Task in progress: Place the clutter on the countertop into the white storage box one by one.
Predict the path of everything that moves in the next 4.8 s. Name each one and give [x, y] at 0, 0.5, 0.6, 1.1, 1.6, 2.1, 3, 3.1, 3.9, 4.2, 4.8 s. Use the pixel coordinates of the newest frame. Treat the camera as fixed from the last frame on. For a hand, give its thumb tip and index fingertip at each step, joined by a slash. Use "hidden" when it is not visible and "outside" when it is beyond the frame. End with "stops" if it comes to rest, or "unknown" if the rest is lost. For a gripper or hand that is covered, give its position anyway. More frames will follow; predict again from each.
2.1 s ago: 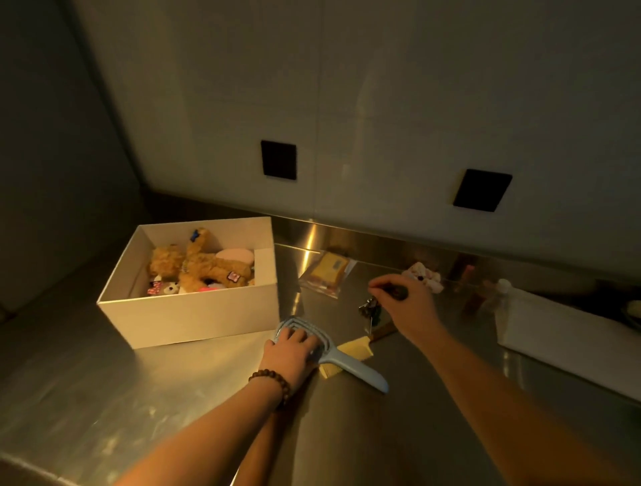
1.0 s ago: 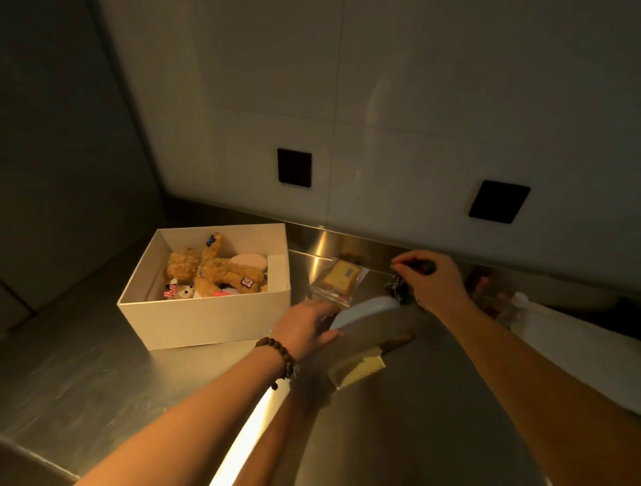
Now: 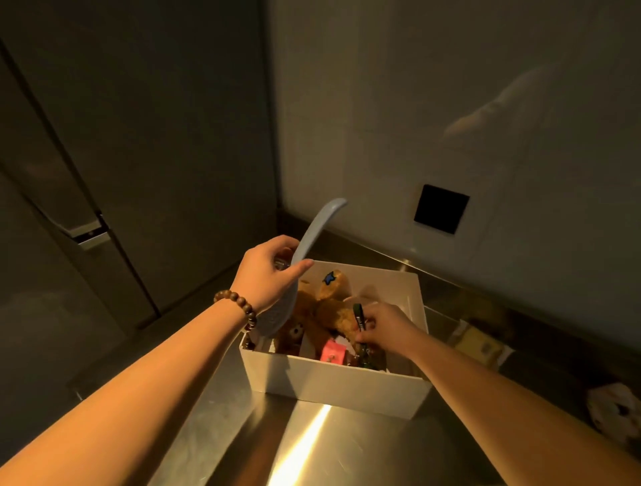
light blue hairbrush: [295, 269] [329, 277] [333, 283] [346, 294] [342, 303] [342, 300] [334, 298] stops
yellow packet in clear wrapper: [479, 347] [479, 347] [479, 347] [479, 347] [479, 347] [479, 347] [479, 347] [479, 347] [487, 348] [504, 370] [421, 286]
pale patterned scrunchie: [616, 413] [616, 413] [616, 413] [616, 413] [616, 413] [616, 413] [616, 413] [616, 413] [606, 404] [573, 405] [475, 309]
left hand: [312, 260]/[306, 246] [340, 281]/[338, 264] [346, 289]/[346, 272] [318, 316]/[326, 266] [319, 318]/[327, 279] [319, 316]/[324, 279] [493, 353]/[478, 308] [526, 374]/[506, 326] [502, 376]/[467, 328] [505, 384]/[483, 339] [413, 308]/[404, 258]
right hand: [351, 335]/[348, 320] [364, 268]/[371, 220] [356, 294]/[352, 263] [368, 305]/[370, 295] [372, 317]/[374, 309] [371, 307]/[368, 300] [521, 392]/[518, 355] [560, 422]/[558, 381] [589, 412]/[593, 383] [585, 415]/[574, 391] [477, 324]/[468, 297]

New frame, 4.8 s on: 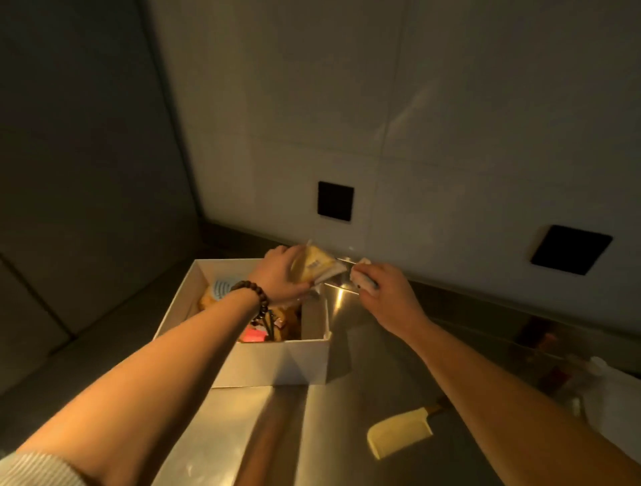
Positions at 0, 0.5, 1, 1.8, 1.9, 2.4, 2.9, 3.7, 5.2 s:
yellow packet in clear wrapper: [317, 265] [277, 331] [291, 334] [273, 336] [278, 333] stops
pale patterned scrunchie: [363, 277] [323, 273] [297, 272] [305, 292] stops
small bottle with white cap: [589, 375] [589, 375] [589, 375] [589, 375] [589, 375] [589, 375] [589, 375] [580, 368] [306, 258]
small bottle with pinkish-brown cap: [558, 376] [558, 376] [558, 376] [558, 376] [558, 376] [558, 376] [558, 376] [560, 362] [274, 262]
left hand: [313, 284]/[304, 244] [273, 329]/[280, 301] [278, 333]/[287, 310] [270, 336]/[269, 281] [276, 320]/[268, 276] [389, 313]/[382, 284] [553, 399]/[522, 341] [566, 371]/[557, 346] [283, 274]/[285, 257]
right hand: [360, 287]/[353, 267] [316, 283]/[314, 260] [291, 285]/[288, 259] [280, 314]/[286, 292] [281, 311]/[282, 289] [401, 319]/[397, 301] [586, 393]/[584, 387] [561, 373]/[564, 359] [293, 269]/[304, 250]

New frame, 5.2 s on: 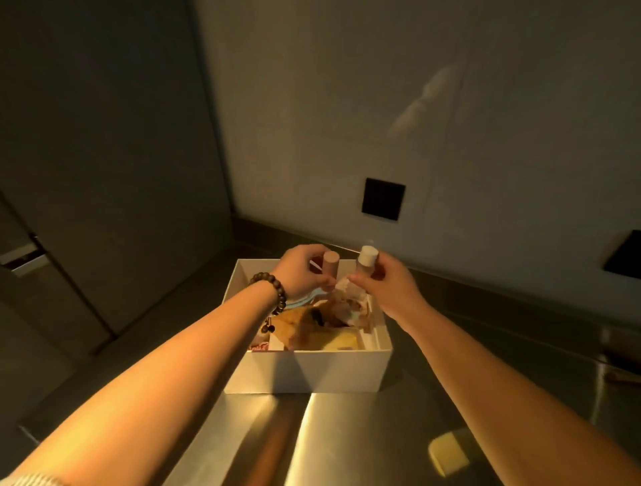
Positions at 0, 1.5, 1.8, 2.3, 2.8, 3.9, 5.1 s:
cream comb with wooden handle: [457, 450] [457, 450] [457, 450] [510, 409] [510, 393] [307, 255] [200, 277]
small bottle with white cap: [366, 264] hidden [274, 333] stops
small bottle with pinkish-brown cap: [330, 267] hidden [268, 320] stops
lip gloss tube with pink cap: [629, 368] [629, 368] [629, 368] [629, 368] outside [354, 274] [231, 305]
left hand: [336, 279]/[337, 260] [306, 308]/[304, 276] [442, 318]/[431, 283] [543, 437]/[516, 399] [534, 394]/[525, 381] [338, 264]/[334, 255] [205, 277]/[207, 280]
right hand: [348, 274]/[358, 253] [312, 308]/[313, 282] [456, 330]/[456, 306] [632, 420]/[627, 400] [630, 387]/[609, 370] [365, 284]/[365, 272] [230, 306]/[229, 300]

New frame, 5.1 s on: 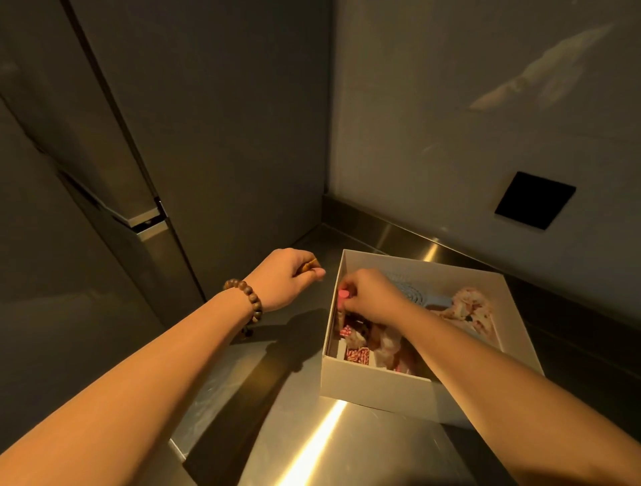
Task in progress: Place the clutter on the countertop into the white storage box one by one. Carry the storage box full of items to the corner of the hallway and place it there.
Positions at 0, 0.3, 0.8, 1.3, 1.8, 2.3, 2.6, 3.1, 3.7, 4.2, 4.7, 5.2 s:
white storage box: [426, 339] [426, 339] [426, 339] [426, 339] [426, 339] [426, 339] [426, 339] [426, 339] [421, 346] [452, 396] [527, 482] outside
cream comb with wooden handle: [311, 266] [312, 264] [307, 244] [303, 232] [391, 253] [430, 293] [426, 314] [422, 327] [440, 334] stops
lip gloss tube with pink cap: [343, 304] [342, 311] [342, 313] [341, 322] [355, 339] stops
left hand: [323, 270]/[322, 272] [325, 266]/[324, 269] [326, 245]/[328, 251] [323, 234]/[325, 240] [399, 168]/[417, 166] [395, 282]/[396, 274] [395, 302]/[400, 293] [371, 304]/[385, 294] [368, 316]/[333, 277] [397, 376]/[363, 310] [460, 464]/[424, 376] outside/[553, 453]
right hand: [338, 303]/[335, 295] [337, 307]/[335, 302] [340, 310]/[336, 300] [335, 319]/[339, 285] [384, 266]/[384, 261] [454, 306]/[440, 298] [445, 322]/[431, 302] [440, 337]/[425, 309] [483, 339]/[504, 299] [531, 400]/[548, 354] outside outside

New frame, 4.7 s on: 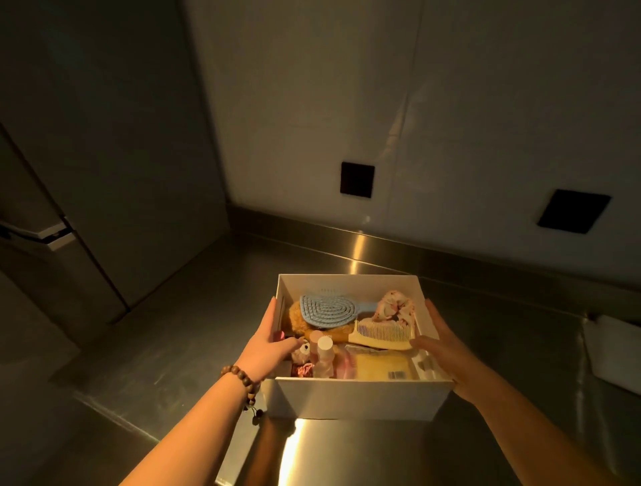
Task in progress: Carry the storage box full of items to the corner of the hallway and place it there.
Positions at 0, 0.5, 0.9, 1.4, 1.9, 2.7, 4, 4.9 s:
white storage box: [354, 346] [431, 386] outside outside hidden hidden hidden hidden
left hand: [302, 339]/[281, 296] [369, 373]/[351, 315] [471, 452]/[478, 373] outside unknown
right hand: [408, 341]/[423, 301] [491, 402]/[518, 353] outside unknown

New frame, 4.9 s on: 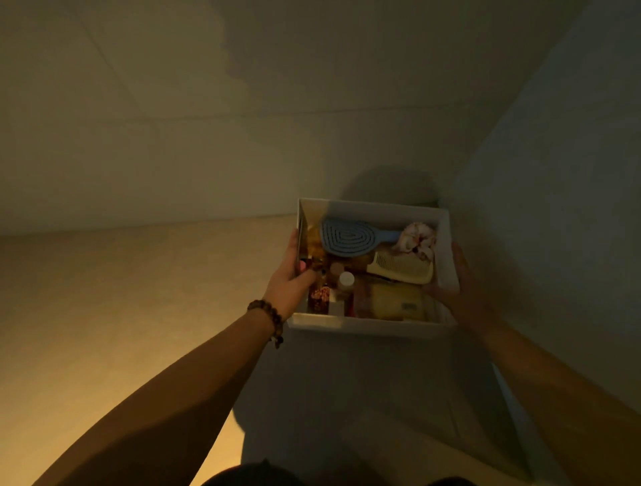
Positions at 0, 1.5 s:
white storage box: [371, 269] [403, 224]
left hand: [317, 271]/[296, 230] [397, 265]/[344, 216]
right hand: [419, 283]/[449, 237] [436, 257]/[455, 232]

